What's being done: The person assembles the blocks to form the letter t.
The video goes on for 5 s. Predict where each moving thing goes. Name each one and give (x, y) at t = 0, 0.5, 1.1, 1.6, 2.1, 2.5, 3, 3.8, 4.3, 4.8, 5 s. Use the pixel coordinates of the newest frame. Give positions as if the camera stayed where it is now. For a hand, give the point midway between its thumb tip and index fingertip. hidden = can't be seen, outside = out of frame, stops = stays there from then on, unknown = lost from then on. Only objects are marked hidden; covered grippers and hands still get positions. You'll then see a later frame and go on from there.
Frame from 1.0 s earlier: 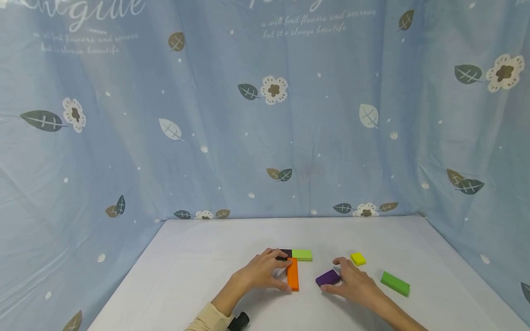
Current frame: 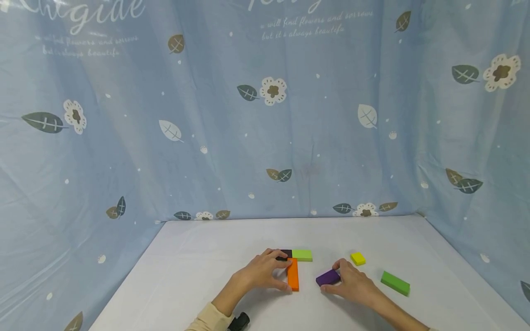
purple rectangular block: (328, 279) (327, 279) (328, 279) (330, 277) (331, 273) (331, 271) (331, 267) (327, 257) (324, 253) (319, 248) (318, 247)
right hand: (327, 284) (327, 283) (327, 283) (330, 282) (330, 278) (330, 276) (330, 271) (327, 260) (322, 257) (318, 251) (317, 250)

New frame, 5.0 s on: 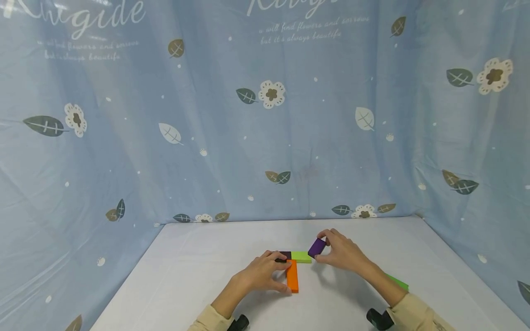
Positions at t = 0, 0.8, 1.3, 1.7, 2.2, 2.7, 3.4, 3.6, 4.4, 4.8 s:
purple rectangular block: (316, 248) (306, 243) (302, 244) (300, 243) (297, 242) (293, 243) stops
right hand: (316, 251) (304, 246) (300, 247) (298, 247) (295, 245) (291, 246) stops

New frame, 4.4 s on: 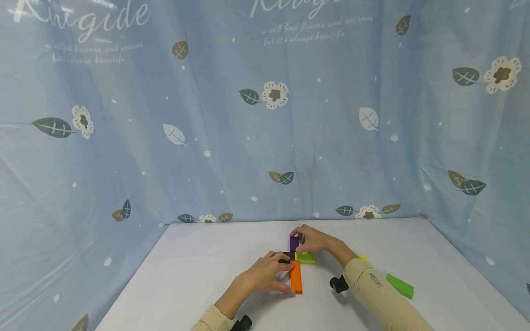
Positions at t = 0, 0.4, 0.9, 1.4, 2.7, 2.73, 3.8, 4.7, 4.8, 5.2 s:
right hand: (292, 248) (292, 247) (291, 246) (291, 246) (302, 239) (302, 239) (321, 248) (343, 254) (346, 255) (355, 259)

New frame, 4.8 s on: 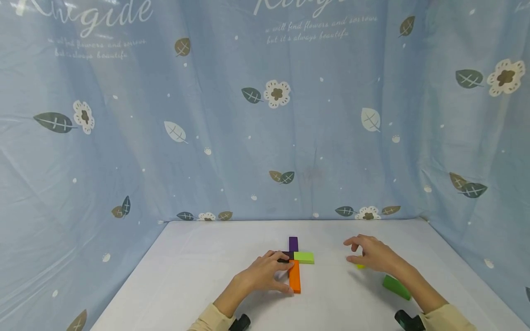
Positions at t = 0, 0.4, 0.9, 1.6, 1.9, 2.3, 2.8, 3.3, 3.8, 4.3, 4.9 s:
right hand: (346, 256) (354, 260) (360, 264) (362, 266) stops

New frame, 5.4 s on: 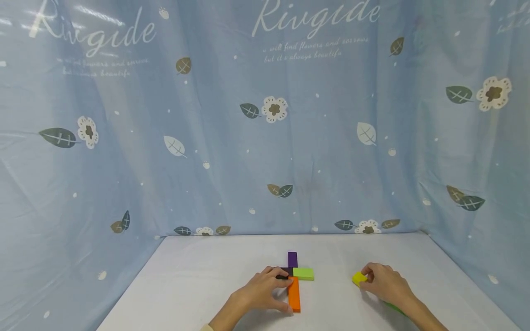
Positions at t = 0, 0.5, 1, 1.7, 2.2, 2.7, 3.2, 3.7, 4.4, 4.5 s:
small yellow square block: (359, 279) (355, 280) (349, 284) (334, 295) (320, 299) (315, 304) (310, 308) (306, 311) (301, 315) (300, 315)
right hand: (362, 285) (357, 287) (351, 292) (336, 303) (322, 308) (316, 312) (312, 314) (308, 319) (302, 322) (302, 322)

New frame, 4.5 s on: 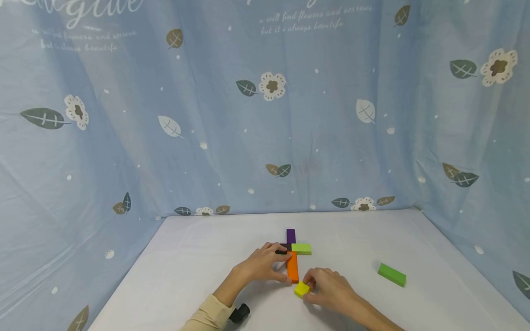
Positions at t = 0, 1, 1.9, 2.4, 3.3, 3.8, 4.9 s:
right hand: (303, 296) (300, 295) (299, 295) (298, 295) (312, 285) (323, 281) (351, 280)

